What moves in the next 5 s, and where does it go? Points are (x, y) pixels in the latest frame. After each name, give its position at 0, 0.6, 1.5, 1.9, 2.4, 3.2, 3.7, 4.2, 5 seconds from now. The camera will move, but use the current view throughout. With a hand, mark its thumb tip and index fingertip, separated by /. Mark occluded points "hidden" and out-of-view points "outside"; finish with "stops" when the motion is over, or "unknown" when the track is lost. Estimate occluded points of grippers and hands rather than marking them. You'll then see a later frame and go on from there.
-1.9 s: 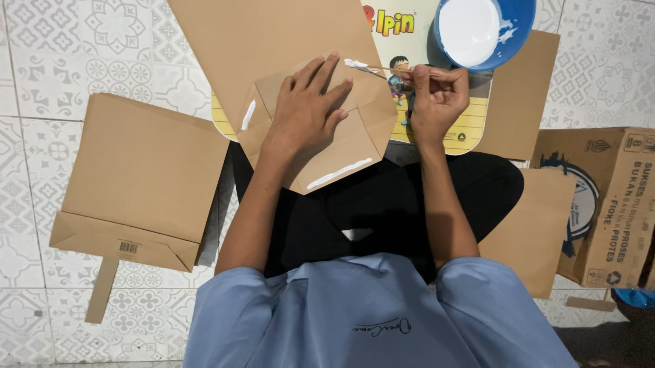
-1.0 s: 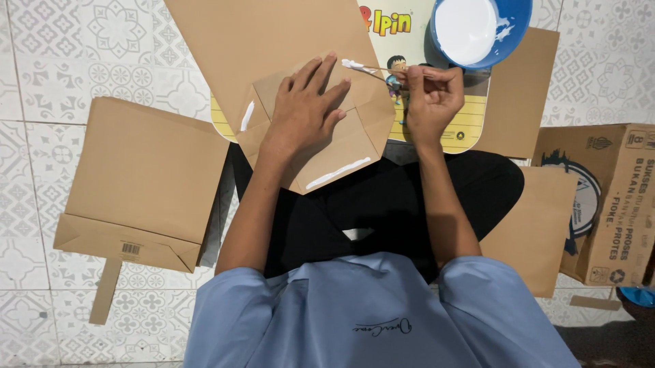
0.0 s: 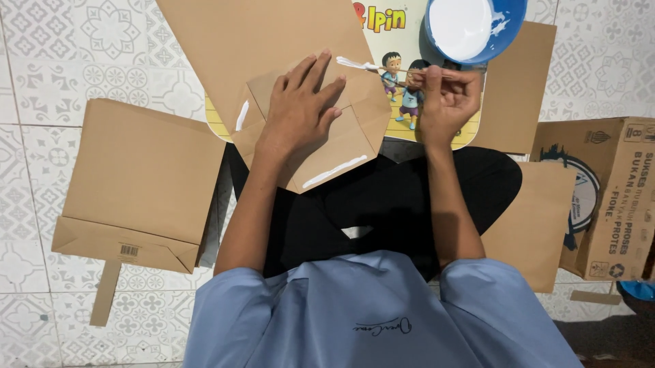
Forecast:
thin wooden glue stick: (399, 71) (386, 66) (418, 71) (507, 36) (515, 33) (511, 30) (514, 31) (409, 103) (396, 106)
brown paper bag with unglued bottom flaps: (283, 70) (283, 70) (283, 70) (283, 70) (294, 38) (304, 29) (289, 59) stops
left hand: (338, 110)/(340, 81) (339, 112)/(340, 81) (339, 109)/(341, 81) (339, 102)/(343, 74) (336, 91)/(348, 66) (366, 138)/(356, 94) (360, 132)/(352, 90) (351, 134)/(347, 93) (351, 134)/(346, 94)
right hand: (433, 71)/(445, 74) (407, 64)/(419, 62) (450, 72)/(462, 73) (557, 43)/(563, 49) (541, 31)/(554, 36) (544, 28)/(556, 30) (548, 34)/(562, 35) (446, 89)/(457, 87) (424, 91)/(437, 88)

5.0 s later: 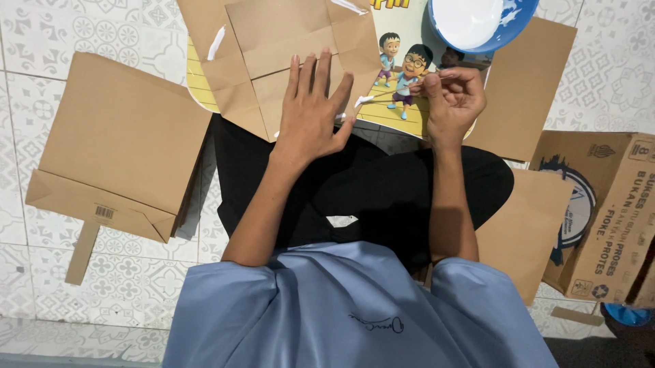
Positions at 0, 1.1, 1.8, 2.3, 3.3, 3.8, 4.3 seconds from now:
thin wooden glue stick: (399, 90) (417, 71) (497, 30) (511, 33) (405, 82) (411, 77) (417, 71)
right hand: (430, 76)/(444, 74) (450, 73)/(464, 74) (526, 37)/(540, 38) (556, 46)/(567, 48) (437, 71)/(453, 71) (441, 69)/(457, 69) (448, 66)/(465, 67)

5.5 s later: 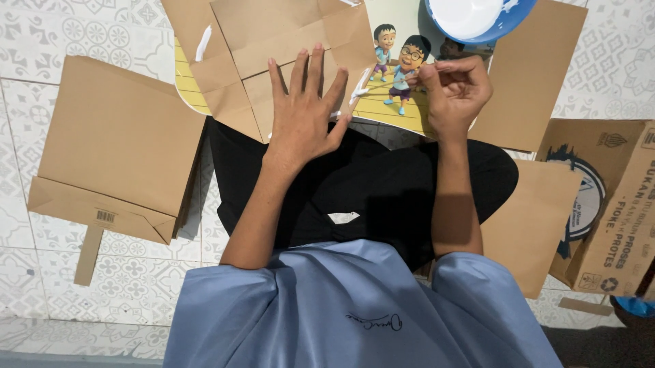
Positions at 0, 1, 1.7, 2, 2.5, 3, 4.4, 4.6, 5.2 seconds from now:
thin wooden glue stick: (395, 82) (456, 47) outside outside outside outside (505, 18) (502, 20) (501, 13)
brown paper bag with unglued bottom flaps: (266, 30) (266, 30) (266, 30) (266, 30) (266, 30) outside (254, 36) (254, 33) (261, 21)
left hand: (346, 113)/(341, 66) (349, 112)/(343, 65) (370, 88)/(358, 44) (370, 87)/(359, 44) (372, 87)/(360, 43) (375, 86)/(363, 42) (304, 102)/(270, 71) stops
right hand: (426, 67)/(443, 70) (507, 49)/(514, 52) outside outside outside outside (551, 26)/(559, 42) (544, 25)/(556, 42) (538, 15)/(547, 33)

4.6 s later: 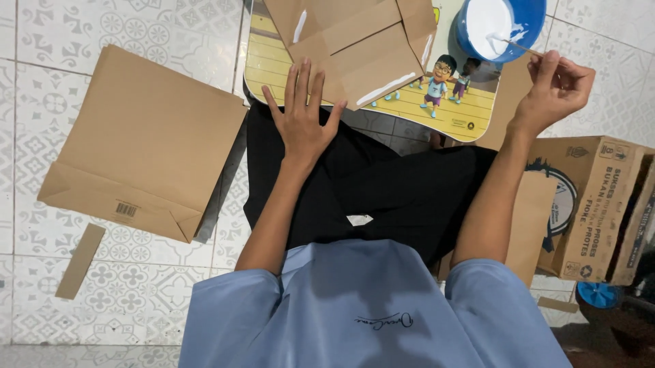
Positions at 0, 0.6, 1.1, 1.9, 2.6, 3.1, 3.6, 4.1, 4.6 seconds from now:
thin wooden glue stick: (521, 46) (522, 40) (478, 63) (373, 85) (371, 83) (371, 84) (377, 85) (385, 88) (395, 87)
left hand: (344, 99)/(321, 68) (346, 102)/(319, 67) (347, 103)/(315, 66) (354, 90)/(313, 59) stops
right hand: (554, 51)/(560, 65) (552, 43)/(557, 57) (521, 71)/(532, 79) (406, 85)/(418, 88) (395, 82)/(411, 85) (396, 82)/(413, 86) (403, 84)/(417, 88) (409, 86)/(424, 91) (422, 84)/(436, 90)

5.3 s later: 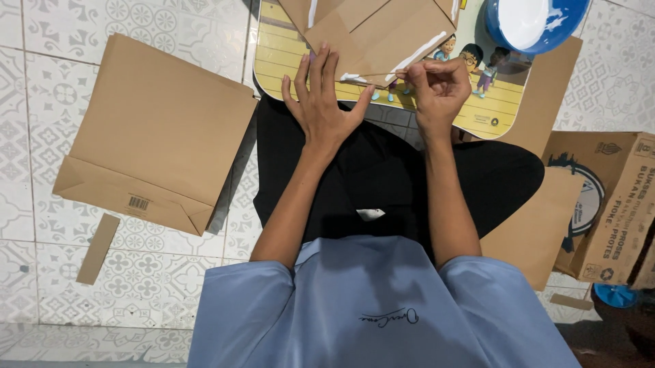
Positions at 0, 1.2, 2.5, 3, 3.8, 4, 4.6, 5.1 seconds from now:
thin wooden glue stick: (389, 74) (407, 74) (402, 76) (407, 72) (455, 73) (493, 62) (565, 18) (565, 18)
brown paper bag with unglued bottom flaps: (368, 15) (368, 15) (368, 15) (368, 15) (368, 15) (368, 15) (368, 15) outside
left hand: (373, 86)/(333, 51) (371, 88)/(334, 52) (371, 88)/(333, 51) (371, 87)/(334, 51) (377, 86)/(335, 50) (376, 84)/(337, 53) (364, 106)/(339, 65) (320, 66)/(299, 38)
right hand: (414, 68)/(430, 69) (438, 70)/(453, 74) (431, 68)/(443, 64) (437, 65)/(449, 61) (490, 77)/(501, 76) (524, 77)/(530, 81) (609, 22)/(625, 26) outside

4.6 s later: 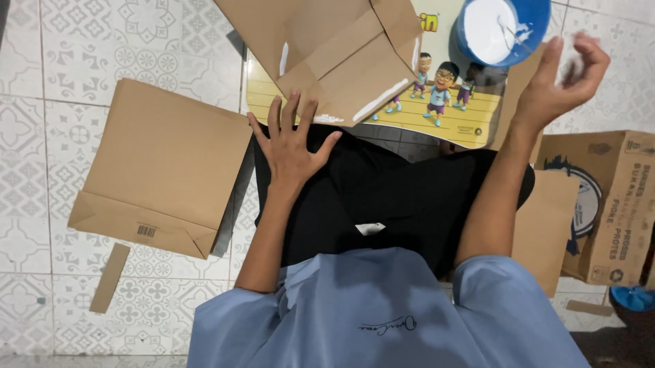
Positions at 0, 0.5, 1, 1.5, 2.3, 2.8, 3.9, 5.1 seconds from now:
brown paper bag with unglued bottom flaps: (330, 41) (310, 37) (314, 32) (320, 32) (321, 35) (322, 36) (325, 40) (316, 37)
left hand: (340, 132)/(313, 97) (294, 100)/(271, 78) (295, 87)/(285, 76) (297, 87)/(289, 85) (294, 89)/(282, 79) (293, 90)/(281, 79) (293, 91)/(281, 80) (276, 79)/(262, 62)
right hand: (555, 41)/(569, 44) (333, 29)/(324, 7) (314, 53)/(312, 39) (308, 77)/(302, 70) (300, 85)/(304, 60) (297, 84)/(297, 63) (280, 84)/(297, 36) (273, 89)/(279, 24)

